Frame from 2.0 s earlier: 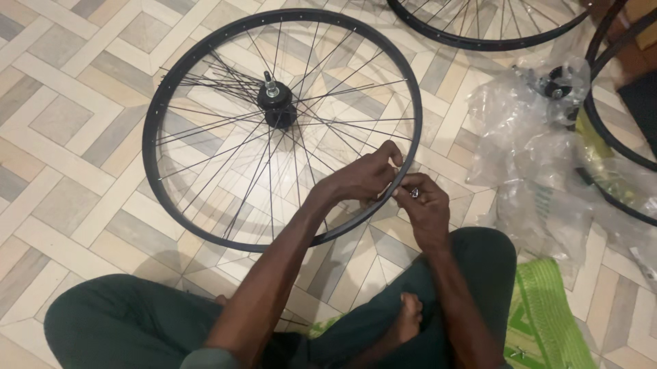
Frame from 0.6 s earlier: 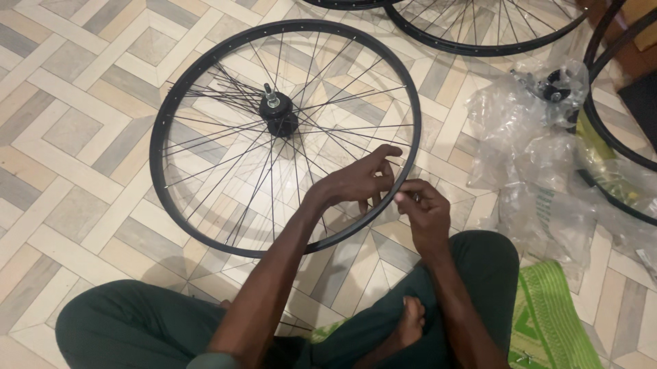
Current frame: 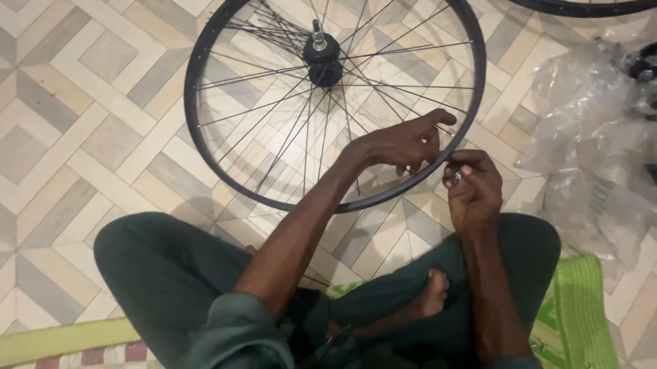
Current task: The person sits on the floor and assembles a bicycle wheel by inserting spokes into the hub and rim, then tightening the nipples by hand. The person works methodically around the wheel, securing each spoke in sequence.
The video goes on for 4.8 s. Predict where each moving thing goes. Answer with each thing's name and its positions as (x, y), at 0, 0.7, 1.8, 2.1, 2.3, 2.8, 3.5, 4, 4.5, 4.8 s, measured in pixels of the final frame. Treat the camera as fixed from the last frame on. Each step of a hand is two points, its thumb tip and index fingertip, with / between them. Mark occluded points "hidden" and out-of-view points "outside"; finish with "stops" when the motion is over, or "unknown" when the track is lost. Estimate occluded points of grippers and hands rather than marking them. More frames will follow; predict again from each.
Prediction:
left hand: (434, 154)/(453, 122) (441, 150)/(454, 119) (436, 142)/(449, 118) (363, 98)/(371, 74) (321, 93)/(316, 67) (310, 63)/(313, 49) (307, 66)/(311, 47) (312, 78)/(313, 76) (360, 105)/(360, 110) (395, 127)/(354, 100)
right hand: (469, 170)/(459, 156) (462, 169)/(458, 155) (459, 166)/(456, 156) (447, 162)/(449, 159) (445, 161)/(449, 160) (447, 159)/(450, 156) (449, 156)/(453, 150) stops

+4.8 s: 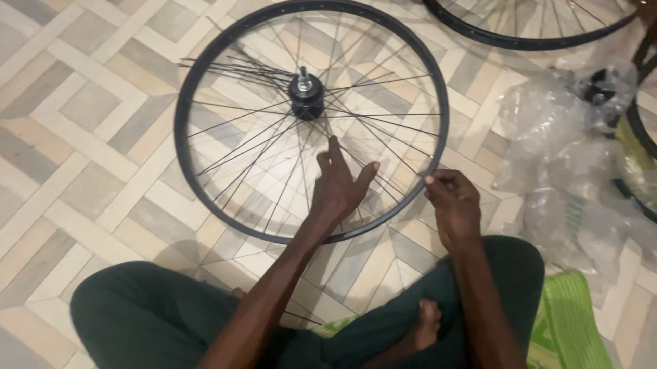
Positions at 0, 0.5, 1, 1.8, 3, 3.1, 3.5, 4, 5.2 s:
left hand: (374, 161)/(333, 137) (387, 146)/(351, 126) (386, 144)/(352, 129) (421, 175)/(417, 166) (415, 174)/(415, 164) (415, 174)/(414, 164) (414, 175)/(416, 165) (424, 176)/(424, 161) (419, 173)/(421, 159)
right hand: (431, 180)/(433, 174) (447, 191)/(444, 183) (434, 177)/(431, 177) (432, 181)/(429, 179) (425, 189)/(430, 186) (425, 189)/(430, 186) (425, 188)/(431, 182) (423, 191)/(430, 181) (443, 187)/(441, 181)

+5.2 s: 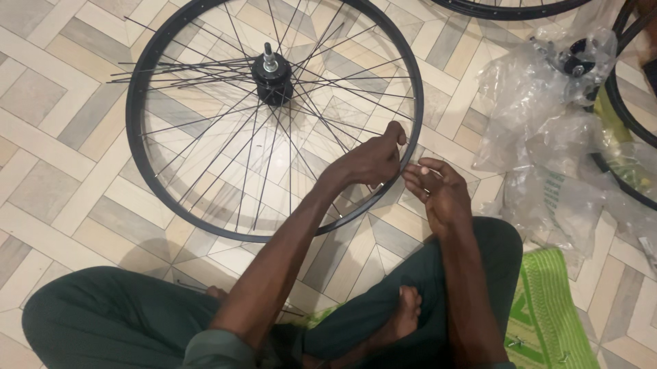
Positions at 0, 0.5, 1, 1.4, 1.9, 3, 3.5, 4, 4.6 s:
left hand: (396, 157)/(399, 141) (398, 155)/(400, 140) (383, 198)/(377, 181) (386, 157)/(392, 156) (384, 160)/(391, 153) (392, 158)/(397, 138) (390, 164)/(399, 130) (391, 163)/(399, 132) (390, 164)/(400, 137)
right hand: (422, 170)/(420, 163) (405, 176)/(400, 178) (406, 168)/(401, 168) (409, 169)/(411, 160) (395, 183)/(401, 179) (393, 178)/(398, 169) (396, 178)/(399, 171) (411, 172)/(410, 169) (400, 189)/(397, 185)

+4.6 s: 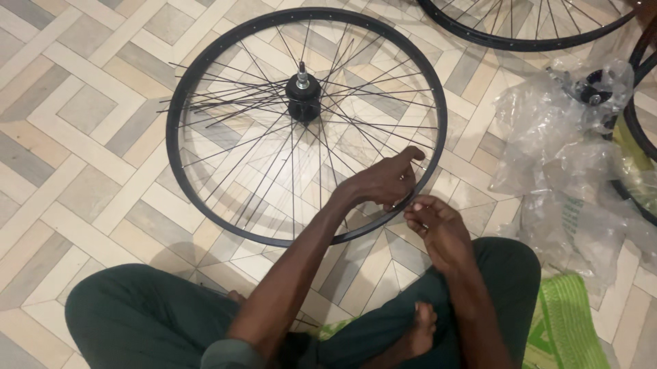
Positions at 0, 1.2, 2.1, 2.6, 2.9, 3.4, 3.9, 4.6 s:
handful of silver spoke nipples: hidden (417, 214) (443, 184) (440, 190) stops
left hand: (408, 181)/(419, 156) (294, 95)/(295, 82) (267, 117)/(273, 83) (276, 143)/(278, 125) (314, 139)/(313, 136) (342, 146)/(352, 141) (365, 145)/(350, 146) (407, 189)/(408, 183)
right hand: (417, 207)/(414, 202) (413, 195)/(413, 194) (447, 162)/(439, 164) (445, 164)/(436, 164) stops

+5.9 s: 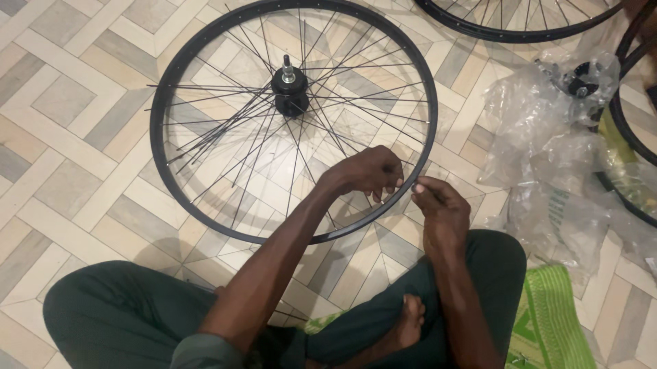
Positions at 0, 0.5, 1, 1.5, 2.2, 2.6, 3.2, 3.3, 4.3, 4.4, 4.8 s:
left hand: (397, 181)/(395, 186) (398, 181)/(396, 186) (397, 181)/(394, 187) (397, 182)/(394, 185) (402, 176)/(407, 166) (399, 178)/(407, 163) (401, 176)/(405, 161) (401, 174)/(405, 161) (368, 226)/(372, 193) (368, 223)/(367, 202) (403, 175)/(398, 177)
right hand: (418, 189)/(420, 181) (407, 195)/(410, 191) (406, 194)/(412, 190) (408, 194)/(417, 186) (405, 194)/(411, 184) (405, 193)/(408, 186) (405, 192)/(408, 185) (405, 192)/(408, 185) (405, 191)/(408, 185) (406, 188)/(410, 182) (429, 183)/(430, 175)

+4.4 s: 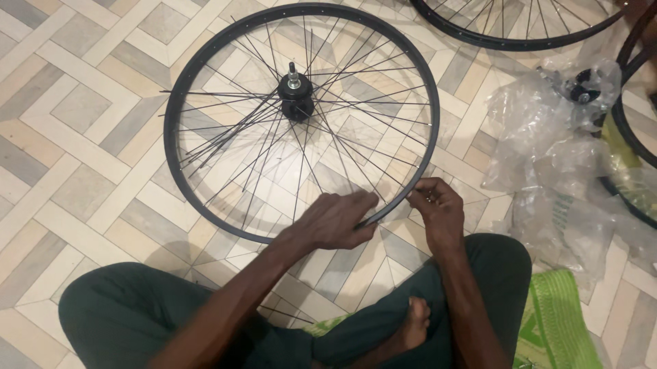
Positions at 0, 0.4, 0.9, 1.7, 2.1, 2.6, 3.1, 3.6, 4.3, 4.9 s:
left hand: (374, 226)/(373, 206) (408, 179)/(403, 181) (399, 179)/(403, 169) (402, 181)/(403, 166) (401, 182)/(398, 172) (402, 181)/(396, 168) (408, 170)/(388, 174) (409, 179)/(413, 165) (407, 172)/(414, 159) (407, 176)/(415, 159)
right hand: (411, 193)/(415, 186) (433, 188)/(435, 180) (429, 191)/(425, 183) (411, 194)/(416, 192) (408, 196)/(414, 192) (410, 192)/(420, 185) stops

